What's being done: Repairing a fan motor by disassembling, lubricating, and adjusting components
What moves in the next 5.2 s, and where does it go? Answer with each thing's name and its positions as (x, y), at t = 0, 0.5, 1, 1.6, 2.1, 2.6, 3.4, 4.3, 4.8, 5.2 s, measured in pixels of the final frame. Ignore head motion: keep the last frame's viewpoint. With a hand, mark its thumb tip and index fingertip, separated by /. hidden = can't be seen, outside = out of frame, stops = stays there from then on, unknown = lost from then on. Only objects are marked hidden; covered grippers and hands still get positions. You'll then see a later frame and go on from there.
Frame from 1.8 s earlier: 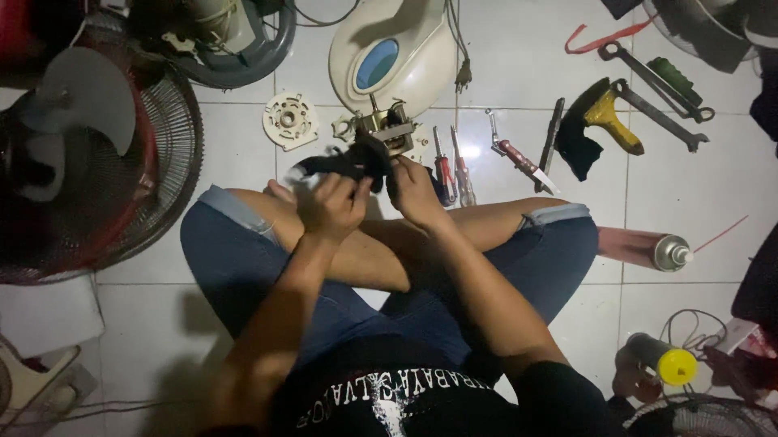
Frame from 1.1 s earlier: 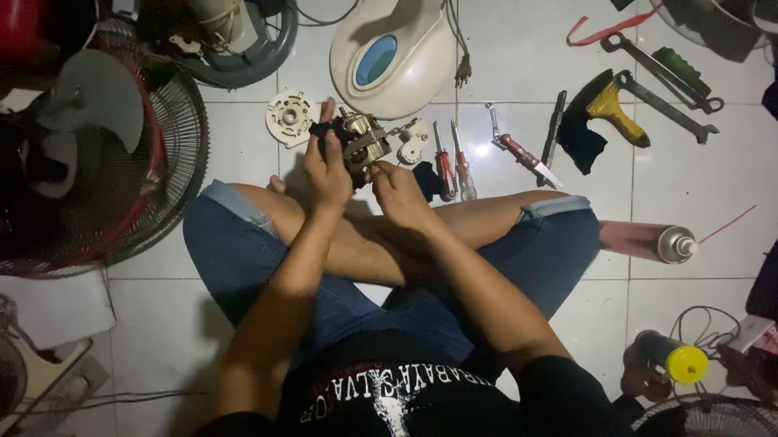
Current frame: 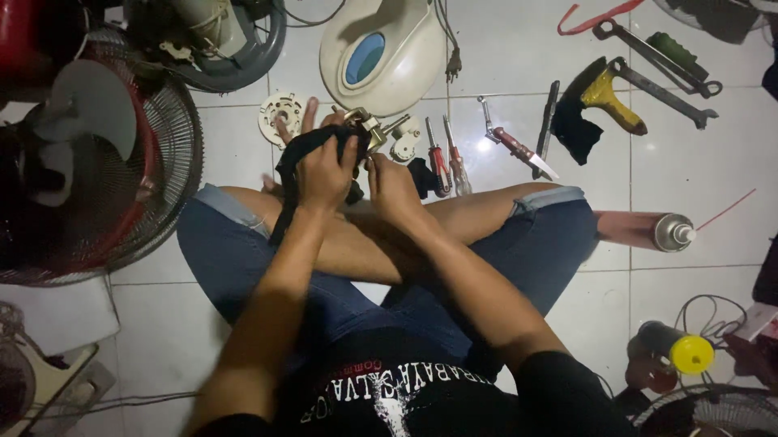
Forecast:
black cleaning rag: (310, 148) (314, 126) (331, 138) (354, 153) (337, 138) (354, 139) (356, 147) (306, 125) (372, 142) (361, 141)
metal fan motor with shaft: (359, 136) (352, 140) (355, 137) (385, 135) (376, 157) (384, 153) (391, 151) (394, 157) (392, 162) (388, 161)
left hand: (358, 134)/(344, 112) (365, 148)/(339, 134) (372, 141)/(340, 118) (371, 147)/(359, 121) (306, 103)/(338, 97) (363, 146)/(354, 107) (368, 156)/(358, 141) (279, 99)/(296, 112) (372, 159)/(367, 127) (348, 141)/(345, 143)
right hand: (371, 164)/(371, 166) (372, 173)/(371, 170) (376, 160)/(374, 154) (384, 140)/(401, 111) (359, 180)/(372, 126) (368, 175)/(383, 123) (377, 170)/(394, 118) (384, 171)/(401, 120) (384, 170)/(399, 126) (383, 172)/(393, 124)

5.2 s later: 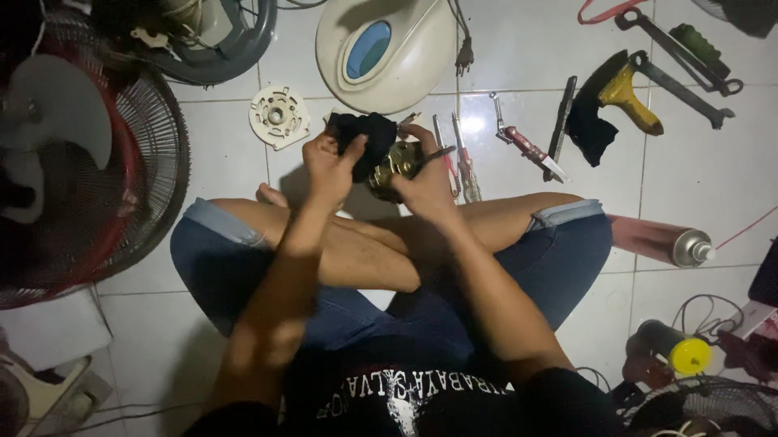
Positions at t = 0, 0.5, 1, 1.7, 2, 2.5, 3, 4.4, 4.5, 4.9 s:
black cleaning rag: (365, 140) (364, 136) (322, 120) (385, 155) (387, 157) (381, 145) (386, 150) (369, 154) (379, 157) (390, 159)
metal fan motor with shaft: (397, 166) (399, 154) (390, 181) (413, 177) (413, 171) (407, 157) (415, 157) (428, 152) stops
left hand: (351, 140)/(348, 142) (352, 135)/(354, 142) (301, 119)/(306, 111) (395, 175)/(377, 184) (379, 178)/(388, 174) (417, 184)/(390, 140) (411, 173)/(412, 156) (399, 180)/(396, 183) stops
right hand: (392, 179)/(402, 125) (378, 172)/(409, 121) (407, 175)/(380, 141) (440, 147)/(433, 159) (423, 140)/(411, 144) (422, 143)/(407, 146) (435, 141)/(419, 140) (453, 149)/(440, 113) (451, 147)/(440, 112) (445, 147)/(448, 114)

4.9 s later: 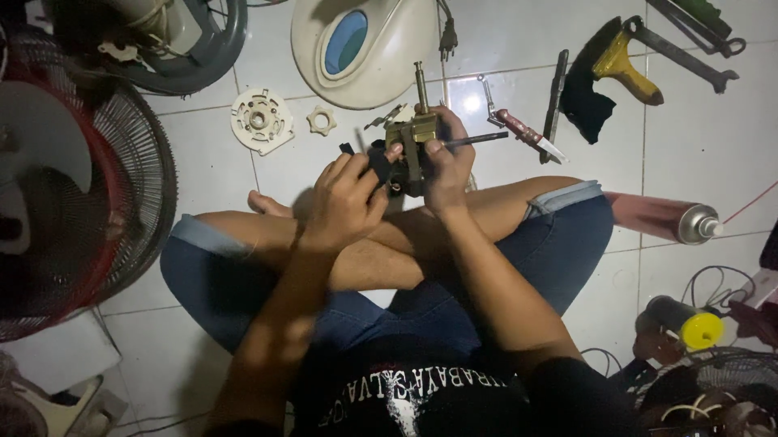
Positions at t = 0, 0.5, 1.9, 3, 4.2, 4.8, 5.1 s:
black cleaning rag: (373, 164) (354, 162) (373, 165) (367, 155) stops
left hand: (382, 184)/(376, 187) (367, 167)/(360, 154) (398, 181)/(381, 192) (391, 162)/(379, 173) (386, 171)/(376, 168) (389, 174)/(382, 155) (387, 172)/(380, 150)
right hand: (428, 147)/(431, 111) (428, 143)/(423, 111) (426, 142)/(426, 113) (411, 157)/(425, 113) (410, 162)/(426, 117) (401, 184)/(435, 132) (391, 173)/(428, 128)

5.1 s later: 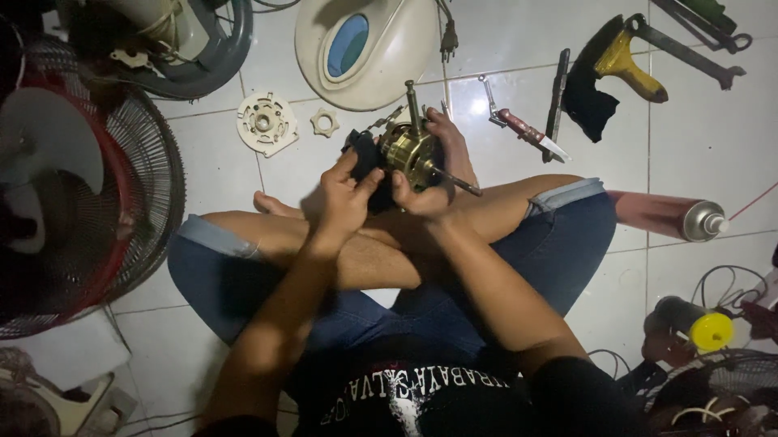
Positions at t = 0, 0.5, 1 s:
left hand: (387, 172)/(380, 150) (376, 159)/(372, 151) (375, 171)/(372, 151)
right hand: (390, 173)/(427, 127) (396, 172)/(407, 119) (414, 159)/(422, 129)

